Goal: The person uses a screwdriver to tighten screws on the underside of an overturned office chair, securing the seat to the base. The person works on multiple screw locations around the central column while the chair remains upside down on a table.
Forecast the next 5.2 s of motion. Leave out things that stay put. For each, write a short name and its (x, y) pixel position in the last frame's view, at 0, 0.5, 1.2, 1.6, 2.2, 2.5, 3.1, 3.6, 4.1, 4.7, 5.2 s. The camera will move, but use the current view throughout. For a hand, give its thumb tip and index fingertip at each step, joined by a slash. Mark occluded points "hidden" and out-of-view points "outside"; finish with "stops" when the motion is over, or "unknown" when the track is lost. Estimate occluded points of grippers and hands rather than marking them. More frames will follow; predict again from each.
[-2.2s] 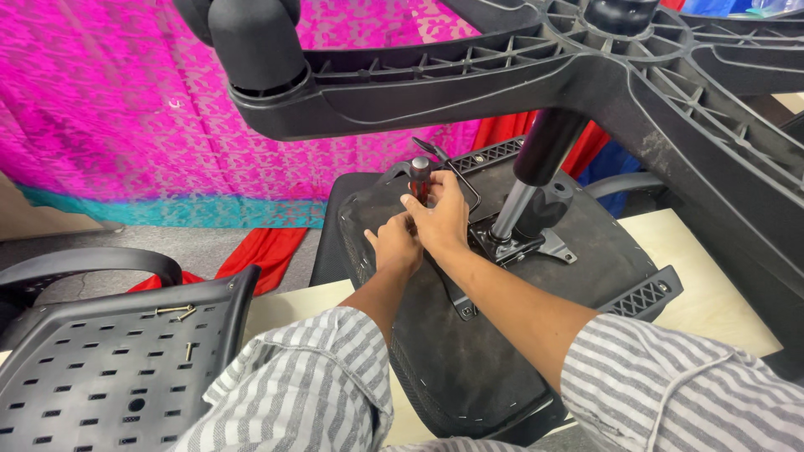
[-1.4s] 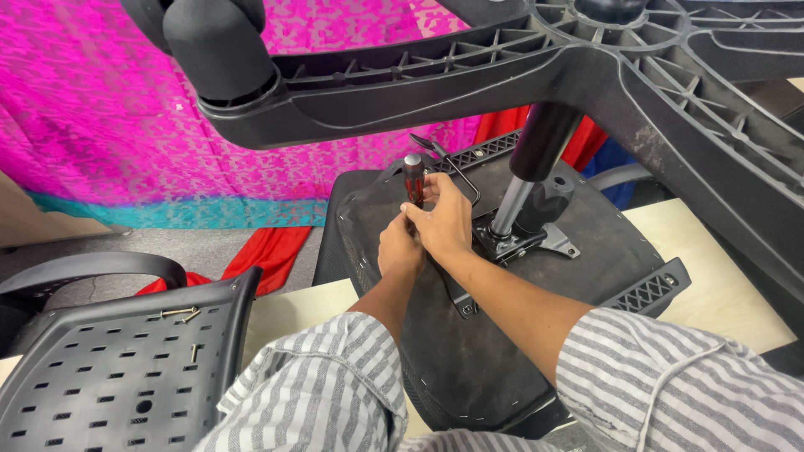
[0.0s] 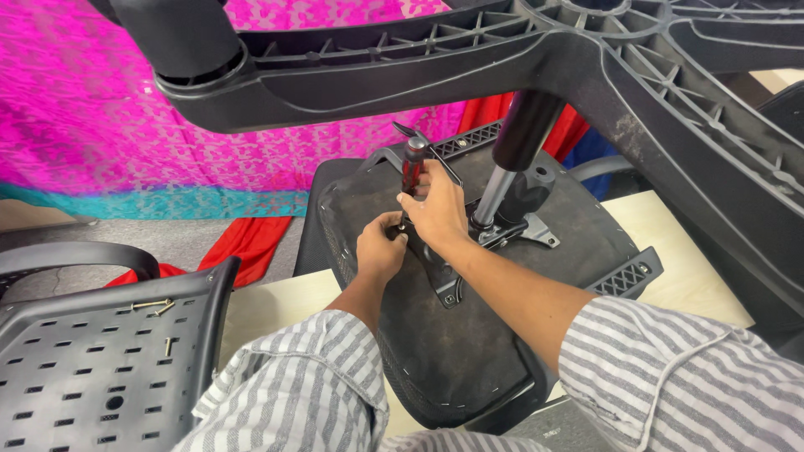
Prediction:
red and black screwdriver: (411, 176) (425, 178) (413, 169) (414, 170) (408, 169) (409, 166) (413, 167) (419, 166) (426, 167) stops
left hand: (402, 236)/(400, 216) (415, 247)/(399, 218) stops

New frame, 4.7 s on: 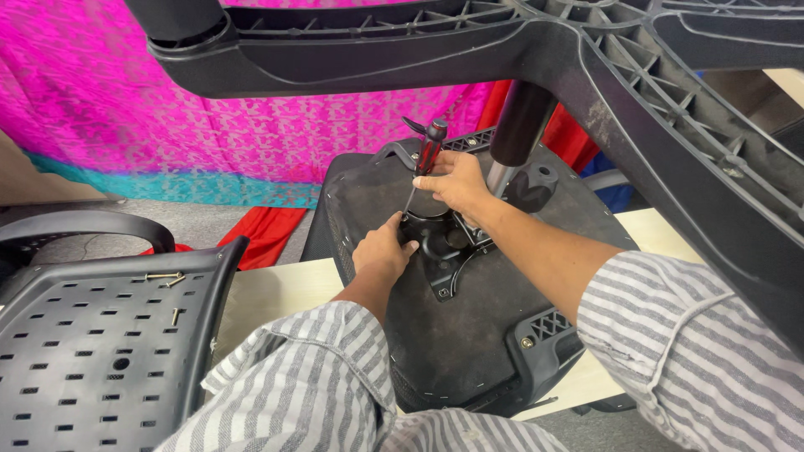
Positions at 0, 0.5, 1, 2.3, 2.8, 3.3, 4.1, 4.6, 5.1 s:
red and black screwdriver: (426, 159) (431, 158) (423, 158) (422, 151) (418, 155) (415, 151) (397, 156) (394, 162) (419, 158)
right hand: (415, 183)/(418, 165) (416, 180)/(419, 165) (412, 181)/(422, 153) (411, 172)/(417, 157) (409, 173)/(408, 155) (402, 173)/(411, 164) (394, 176)/(393, 170) (395, 185)/(397, 168) (405, 180)/(414, 171)

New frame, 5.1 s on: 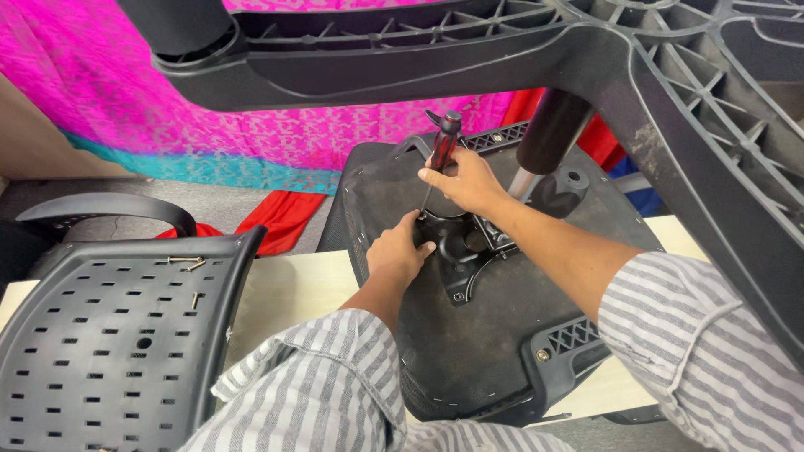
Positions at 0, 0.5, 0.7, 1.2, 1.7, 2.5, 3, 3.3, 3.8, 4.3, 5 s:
right hand: (425, 178)/(434, 168) (437, 181)/(443, 147) (441, 179)/(444, 144) (433, 179)/(445, 150) (430, 179)/(443, 146) (432, 179)/(446, 147) (440, 179)/(443, 149) (430, 174)/(440, 158) (441, 173)/(448, 146) (425, 171)/(436, 155) (433, 172)/(445, 148)

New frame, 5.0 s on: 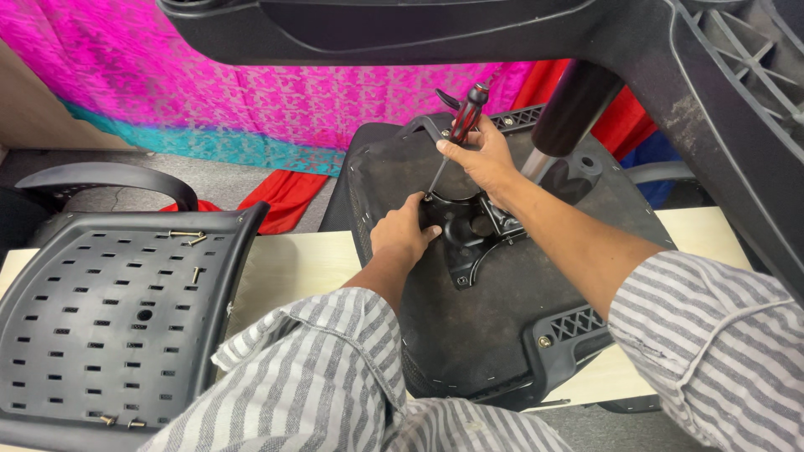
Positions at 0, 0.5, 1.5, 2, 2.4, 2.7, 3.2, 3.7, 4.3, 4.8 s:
red and black screwdriver: (460, 128) (453, 127) (427, 128) (443, 132) (450, 131) (446, 133) (440, 136) (438, 130) (448, 140) (455, 143)
left hand: (438, 231)/(420, 194) (438, 231)/(419, 194) (438, 231)/(418, 194) (440, 229)/(420, 192) (438, 228)/(418, 191) (438, 228)/(418, 192) (434, 232)/(414, 196) (422, 191)/(421, 173) (423, 194)/(416, 186) (427, 198)/(419, 193)
right hand: (442, 147)/(455, 123) (442, 145)/(453, 126) (428, 146)/(438, 75) (433, 91)/(450, 84) (452, 101)/(457, 83) (449, 98)/(452, 83) (446, 109)/(436, 85) (454, 102)/(439, 77) (422, 131)/(438, 121) (431, 145)/(448, 144)

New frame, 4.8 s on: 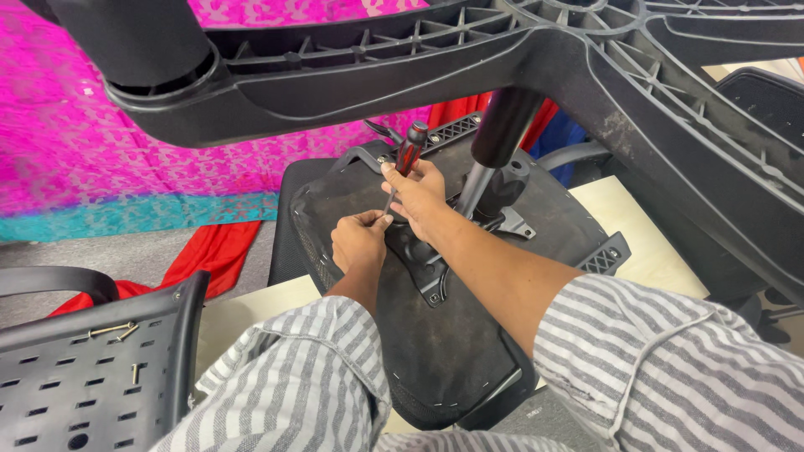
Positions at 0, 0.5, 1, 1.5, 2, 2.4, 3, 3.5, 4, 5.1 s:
red and black screwdriver: (404, 162) (387, 160) (382, 170) (401, 169) (409, 170) (416, 175) (404, 175) (417, 176) (423, 175) (426, 173)
left hand: (388, 217)/(379, 214) (392, 217)/(382, 219) (395, 227)/(384, 223) (396, 229)/(387, 222) (399, 227)/(388, 225) stops
right hand: (384, 167)/(398, 164) (375, 177)/(386, 170) (374, 188)/(391, 178) (392, 184)/(402, 176) (394, 188)/(408, 171) (395, 182)/(412, 162) (394, 185)/(415, 158) (396, 186)/(416, 167) (403, 195)/(421, 165) (401, 186)/(424, 162)

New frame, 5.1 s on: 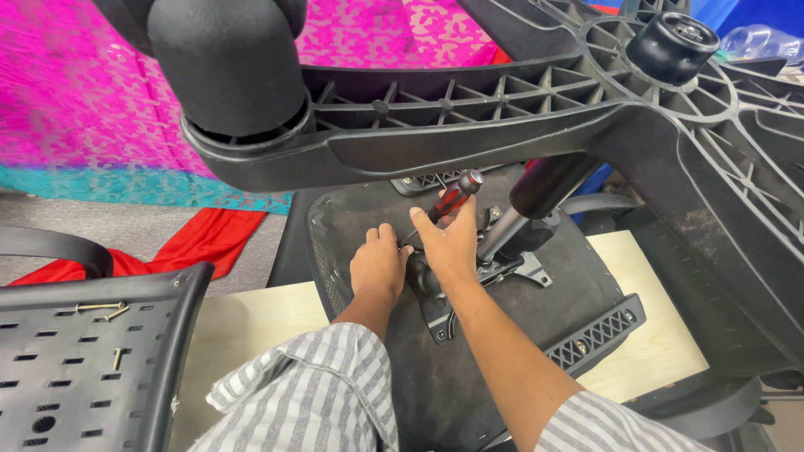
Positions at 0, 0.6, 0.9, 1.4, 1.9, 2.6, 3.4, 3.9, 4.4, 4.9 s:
red and black screwdriver: (445, 205) (428, 197) (430, 202) (414, 198) (429, 202) stops
right hand: (417, 214)/(445, 192) (414, 213)/(437, 187) (406, 212)/(425, 193) (399, 214)/(423, 187) (408, 212)/(425, 189) (413, 208)/(432, 182) (413, 213)/(429, 187) (406, 213)/(430, 193) (408, 208)/(428, 190) (410, 216)/(429, 193)

